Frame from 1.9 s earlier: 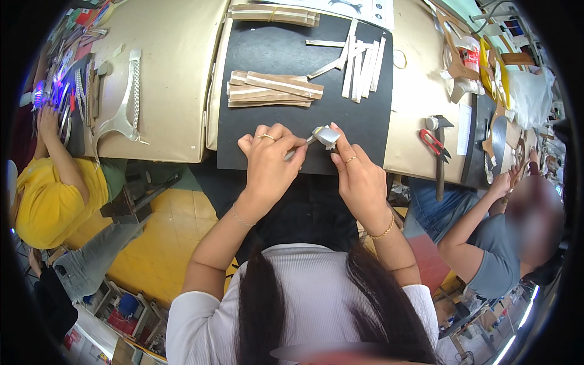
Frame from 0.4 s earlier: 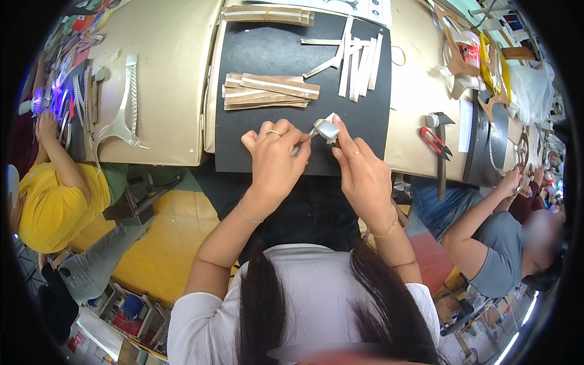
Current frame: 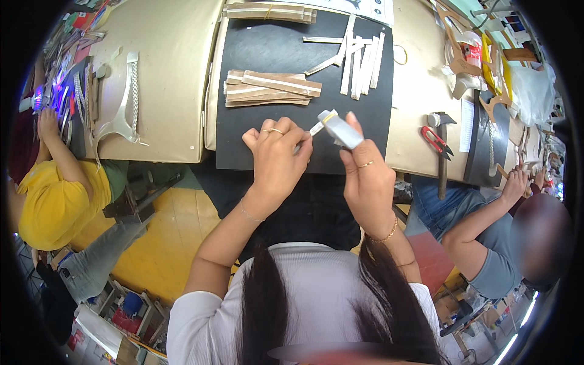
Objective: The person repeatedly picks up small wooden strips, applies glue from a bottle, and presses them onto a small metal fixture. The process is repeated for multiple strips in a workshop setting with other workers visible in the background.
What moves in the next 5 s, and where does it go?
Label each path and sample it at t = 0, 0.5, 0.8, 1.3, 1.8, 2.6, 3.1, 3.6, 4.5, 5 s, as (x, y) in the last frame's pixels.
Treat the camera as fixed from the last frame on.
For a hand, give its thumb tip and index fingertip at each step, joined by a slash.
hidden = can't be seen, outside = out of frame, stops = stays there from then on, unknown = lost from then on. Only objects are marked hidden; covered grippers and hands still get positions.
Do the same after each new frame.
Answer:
small metal-headed hammer: (341, 130) (323, 133) (326, 139) (323, 128) (340, 122) (352, 119) (349, 121) (339, 123) (325, 130) (332, 136)
thin cream folded strip: (302, 141) (304, 140) (305, 139) (305, 138) (321, 127) (328, 125) (321, 128) (316, 128) (312, 135) (312, 133)
left hand: (306, 141)/(304, 140) (303, 146)/(300, 141) (302, 144)/(299, 145) (306, 142)/(301, 136) (316, 137)/(312, 139) (324, 135)/(320, 135) (316, 136)/(313, 137) (310, 137)/(307, 137) (308, 142)/(305, 137) (306, 142)/(302, 143)
right hand: (335, 150)/(338, 113) (330, 152)/(329, 118) (327, 156)/(328, 119) (331, 149)/(329, 115) (347, 140)/(347, 117) (363, 138)/(358, 115) (357, 142)/(355, 114) (348, 146)/(347, 114) (339, 152)/(333, 120) (336, 157)/(335, 121)

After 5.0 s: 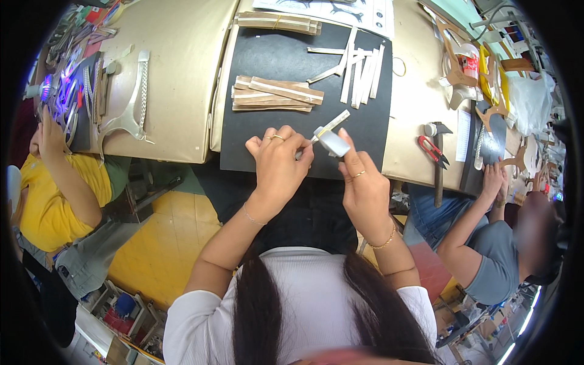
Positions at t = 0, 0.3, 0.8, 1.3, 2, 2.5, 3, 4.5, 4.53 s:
small metal-headed hammer: (333, 142) (340, 143) (323, 141) (329, 138) (338, 144) (313, 148) (325, 151) (321, 161) (321, 163)
left hand: (307, 148)/(303, 149) (308, 147)/(303, 149) (303, 151)/(301, 149) (303, 150)/(299, 152) (300, 156)/(298, 154) (299, 159)/(294, 155) (299, 160)/(294, 157) (295, 169)/(293, 168) (295, 169)/(293, 169)
right hand: (336, 162)/(336, 127) (338, 160)/(338, 127) (333, 161)/(330, 130) (337, 162)/(334, 129) (335, 164)/(335, 127) (326, 167)/(319, 135) (328, 169)/(322, 133) (322, 178)/(314, 145) (322, 179)/(314, 144)

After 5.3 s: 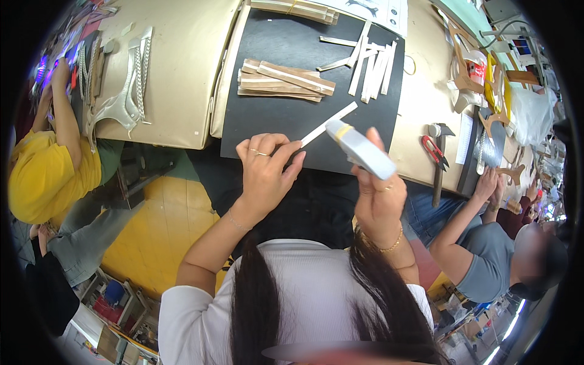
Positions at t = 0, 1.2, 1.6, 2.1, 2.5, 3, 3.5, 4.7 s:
small metal-headed hammer: (361, 150) (375, 129) (356, 141) (347, 137) (349, 124) (329, 97) (312, 89) (351, 123)
thin cream folded strip: (323, 128) (338, 97) (366, 54) hidden hidden hidden hidden hidden
thin tan and cream strip: (296, 78) (296, 78) (296, 78) (296, 78) (298, 84) (283, 107) (208, 100) (316, 127)
left hand: (299, 155)/(299, 145) (306, 119)/(309, 116) (307, 80)/(310, 66) (301, 90)/(311, 81) (299, 90)/(312, 82) (285, 114)/(288, 107) (192, 117)/(174, 118) (315, 131)/(331, 122)
right hand: (353, 164)/(357, 133) (375, 150)/(381, 119) (360, 160)/(364, 130) (354, 157)/(356, 128) (355, 143)/(357, 115) (336, 118)/(341, 89) (319, 109)/(321, 81) (356, 145)/(362, 114)

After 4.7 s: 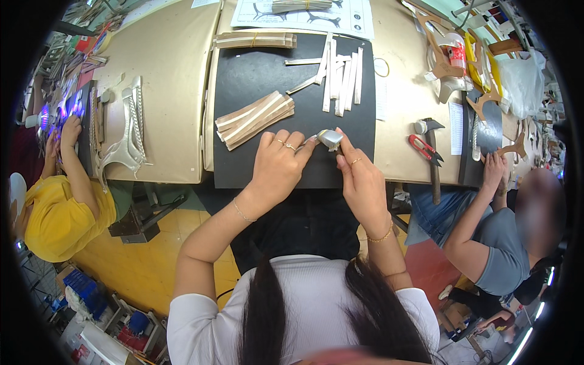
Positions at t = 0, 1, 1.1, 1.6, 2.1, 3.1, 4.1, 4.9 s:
left hand: (299, 152)/(313, 140) (304, 154)/(312, 142) (308, 155)/(311, 142) (311, 146)/(307, 142) (311, 143)/(306, 142) (309, 144)/(304, 145) (306, 149)/(302, 149) (301, 152)/(299, 150)

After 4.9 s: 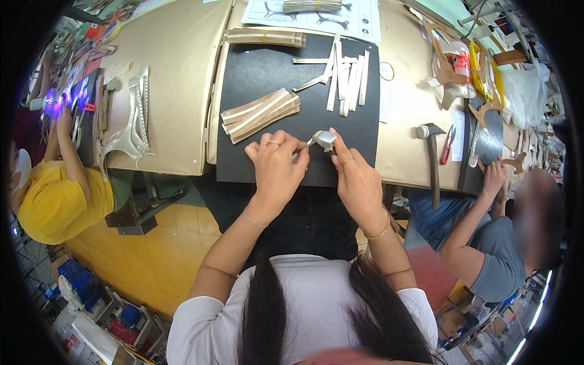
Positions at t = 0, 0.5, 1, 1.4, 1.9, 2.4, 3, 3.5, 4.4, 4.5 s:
small metal-headed hammer: (324, 140) (328, 133) (317, 142) (311, 144) (312, 148) (308, 146) (316, 140) (315, 141) stops
thin tan and cream strip: (300, 151) (300, 151) (295, 156) (294, 158) (291, 160) (291, 160) (299, 148) (299, 147) (294, 154) (295, 152)
left hand: (304, 150)/(302, 148) (305, 149)/(302, 149) (301, 154)/(297, 152) (301, 155)/(296, 156) (295, 161)/(292, 157) (295, 158)/(292, 158) (299, 153)/(295, 149) (299, 150)/(296, 147) (297, 155)/(294, 149) (296, 155)/(293, 150)
right hand: (333, 158)/(332, 128) (332, 155)/(335, 122) (328, 162)/(324, 133) (325, 164)/(319, 132) (323, 167)/(319, 137) (324, 165)/(315, 134) (326, 159)/(322, 128) unknown

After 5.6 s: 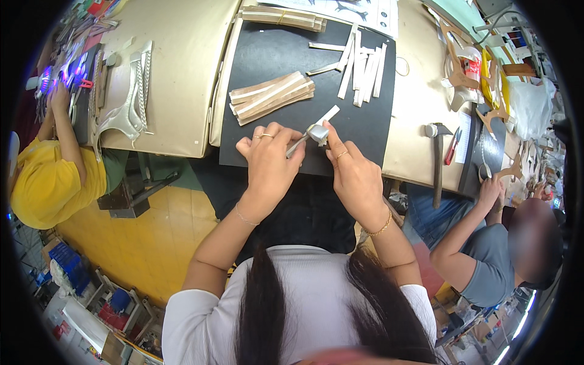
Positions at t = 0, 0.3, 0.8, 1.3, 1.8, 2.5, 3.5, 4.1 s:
small metal-headed hammer: (318, 133) (317, 134) (323, 130) (315, 138) (326, 138) (308, 143) stops
left hand: (300, 144)/(297, 140) (301, 143)/(298, 142) (300, 144)/(297, 145) (297, 150)/(292, 147) (296, 149)/(292, 151) (295, 150)/(293, 149) (290, 153)/(286, 155) (290, 158)/(286, 157)
right hand: (327, 153)/(324, 121) (327, 154)/(324, 121) (330, 153)/(330, 117) (324, 159)/(322, 127) (327, 159)/(327, 123) (320, 164)/(314, 131) (318, 167)/(310, 133) (322, 166)/(315, 130)

